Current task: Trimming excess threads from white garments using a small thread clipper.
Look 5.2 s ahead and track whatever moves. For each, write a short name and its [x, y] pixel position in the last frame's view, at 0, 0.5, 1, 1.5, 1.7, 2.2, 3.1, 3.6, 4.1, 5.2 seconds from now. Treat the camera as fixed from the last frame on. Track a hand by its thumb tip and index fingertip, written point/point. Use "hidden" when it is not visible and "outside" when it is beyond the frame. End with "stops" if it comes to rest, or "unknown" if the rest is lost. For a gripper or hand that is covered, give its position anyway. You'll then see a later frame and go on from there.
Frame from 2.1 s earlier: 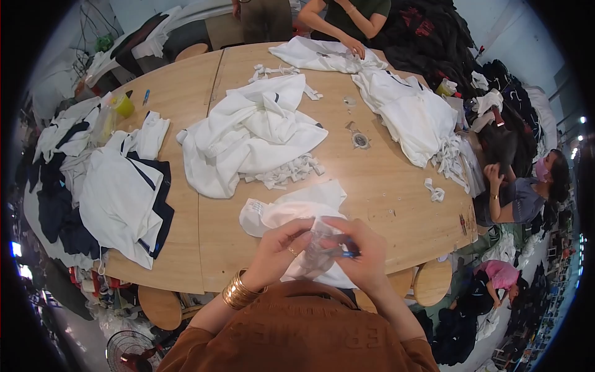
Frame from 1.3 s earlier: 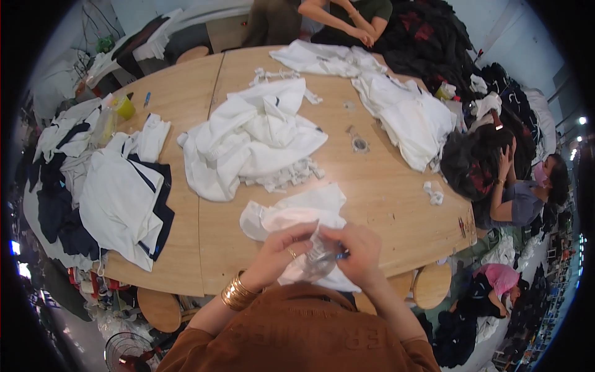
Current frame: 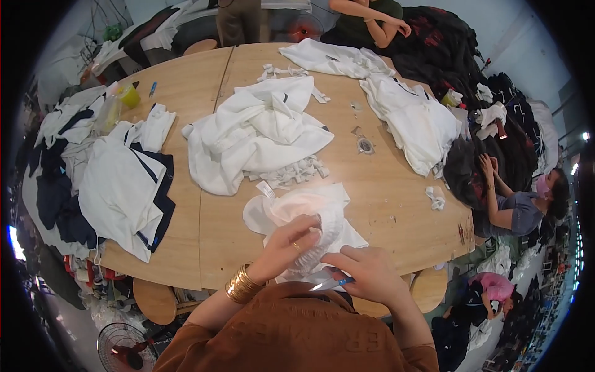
blue-handled thread clipper: [335, 283] [362, 244] [359, 226] [350, 217] [350, 219] [360, 227] [340, 244] [359, 246] [360, 225] [341, 243]
left hand: [317, 239]/[323, 229] [312, 239]/[314, 223] [315, 237]/[311, 231] [302, 231]/[298, 227] [304, 230]/[300, 227] [303, 227]/[305, 230] [310, 239]/[308, 236] [305, 237]/[304, 234] [312, 239]/[309, 230] [299, 227]/[301, 230]
right hand: [337, 277]/[328, 266] [337, 240]/[345, 231] [336, 226]/[343, 235] [328, 223]/[334, 230] [326, 223]/[332, 229] [341, 232]/[351, 224] [336, 252]/[348, 241] [334, 245]/[342, 239] [338, 231]/[346, 234] [332, 253]/[346, 242]

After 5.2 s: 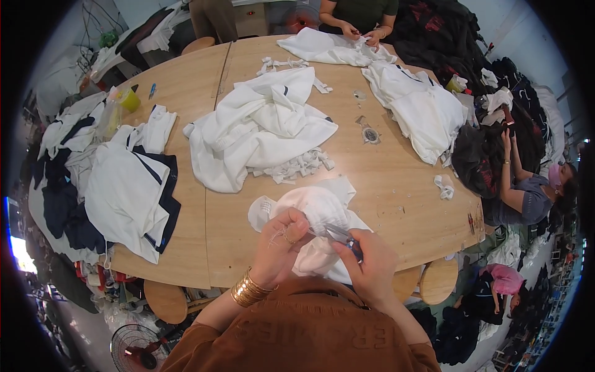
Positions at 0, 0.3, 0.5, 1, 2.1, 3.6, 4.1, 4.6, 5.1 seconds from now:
white garment with elastic waistband: [314, 223] [315, 223] [317, 223] [320, 222] [318, 217] [317, 217] [325, 224] [333, 237] [338, 245]
blue-handled thread clipper: [345, 237] [341, 237] [340, 238] [339, 238] [336, 240] [339, 235] [371, 209] [349, 220] [337, 235]
left hand: [301, 222]/[304, 226] [303, 223]/[304, 227] [303, 224]/[304, 229] [306, 228]/[306, 231] [306, 231]/[303, 234] [322, 249]/[314, 247] [321, 247]/[312, 245] [311, 234]/[300, 232] [300, 231]/[290, 227]
right hand: [336, 248]/[350, 236] [336, 244]/[349, 236] [335, 244]/[348, 236] [331, 245]/[344, 237] [327, 247]/[341, 236] [335, 243]/[347, 232] [353, 211]/[351, 206] [332, 220]/[333, 217] [327, 235]/[329, 230]

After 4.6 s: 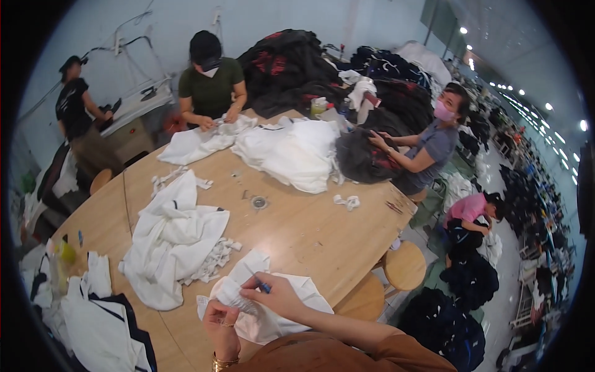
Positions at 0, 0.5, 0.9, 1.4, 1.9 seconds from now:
white garment with elastic waistband: [256, 302] [263, 306] [238, 308] [234, 307] [232, 304]
blue-handled thread clipper: [260, 284] [254, 300] [267, 292] [254, 299] [254, 287]
left hand: [237, 309]/[229, 312] [230, 310]/[221, 311] [226, 307]/[219, 311] [225, 304]/[217, 310] [224, 299]/[216, 305]
right hand: [246, 291]/[248, 288] [246, 304]/[246, 299] [259, 301]/[262, 288] [255, 305]/[255, 296] [251, 297]/[252, 286]

